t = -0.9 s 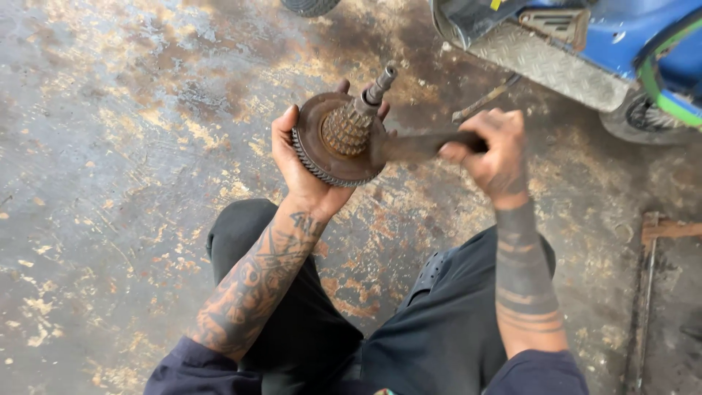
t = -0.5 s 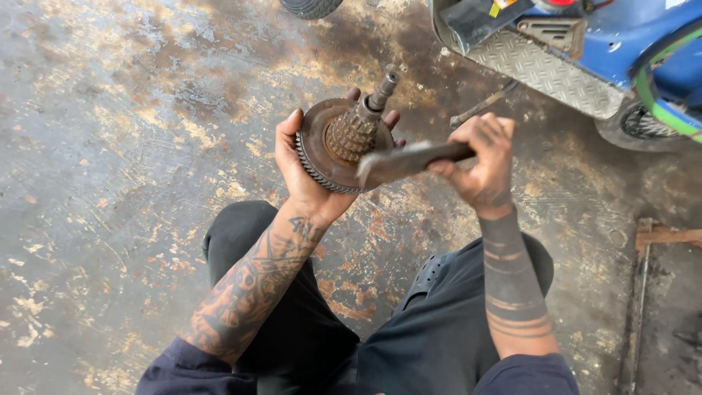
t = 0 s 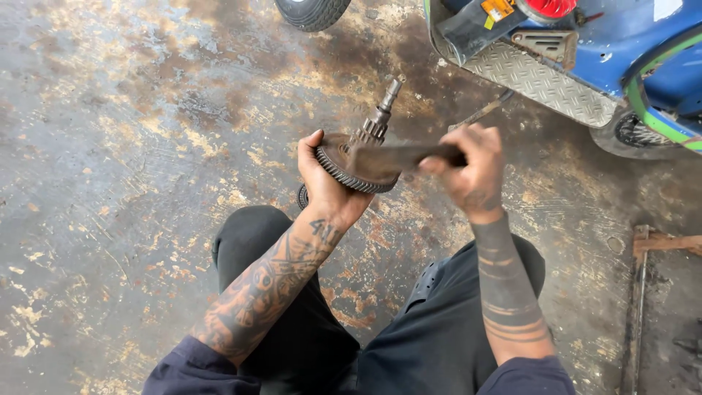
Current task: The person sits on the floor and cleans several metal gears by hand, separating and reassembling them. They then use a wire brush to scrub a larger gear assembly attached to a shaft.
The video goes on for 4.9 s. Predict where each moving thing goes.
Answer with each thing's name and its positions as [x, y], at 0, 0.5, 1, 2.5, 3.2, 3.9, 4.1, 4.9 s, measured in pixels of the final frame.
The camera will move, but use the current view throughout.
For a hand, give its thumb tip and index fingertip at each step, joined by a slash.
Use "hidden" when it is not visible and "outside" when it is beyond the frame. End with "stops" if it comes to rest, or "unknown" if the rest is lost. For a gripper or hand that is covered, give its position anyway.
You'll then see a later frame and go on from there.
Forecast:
rusty gear assembly on shaft: [361, 151] [359, 154] [355, 146] [349, 148] [347, 149] [342, 143] [341, 144] [322, 136]
wooden-handled wire brush: [406, 158] [398, 146] [478, 104] [376, 165] [406, 135] [492, 90] [525, 111] [368, 149]
left hand: [313, 130]/[350, 131] [311, 123]/[364, 129] [306, 122]/[359, 125] [303, 130]/[336, 123] [304, 126]/[338, 127] [299, 123]/[334, 114] [299, 123]/[337, 107] [313, 132]/[274, 90]
right hand: [416, 163]/[438, 149] [408, 157]/[435, 150] [494, 122]/[473, 138] [385, 176]/[411, 171] [413, 149]/[439, 147] [502, 111]/[494, 127] [536, 131]/[495, 137] [372, 185]/[363, 161]

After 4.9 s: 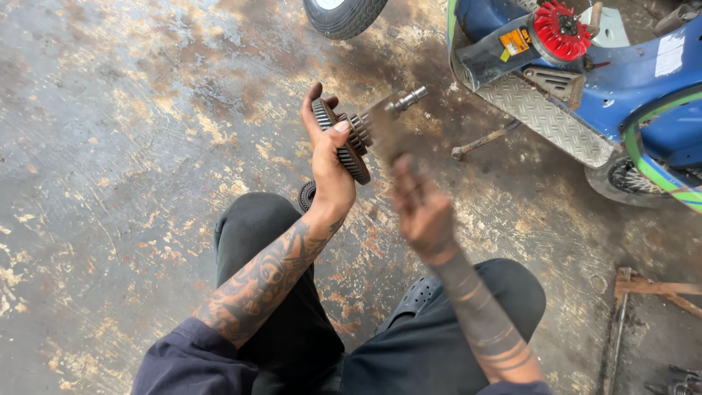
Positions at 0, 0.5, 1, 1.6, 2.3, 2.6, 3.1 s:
rusty gear assembly on shaft: [353, 134] [348, 138] [354, 144] [348, 127] [343, 136] [347, 140] [338, 128]
wooden-handled wire brush: [395, 154] [379, 155] [451, 128] [461, 157] [422, 184] [412, 188] [435, 166]
left hand: [347, 128]/[313, 83] [320, 117]/[318, 101] [318, 109]/[340, 109] [293, 101]/[348, 87] [295, 114]/[336, 83] [300, 119]/[344, 81] [289, 106]/[342, 79]
right hand: [392, 190]/[389, 164] [379, 198]/[379, 162] [447, 170]/[457, 136] [455, 192]/[499, 150] [435, 217]/[434, 181] [431, 216]/[423, 180] [447, 194]/[448, 161]

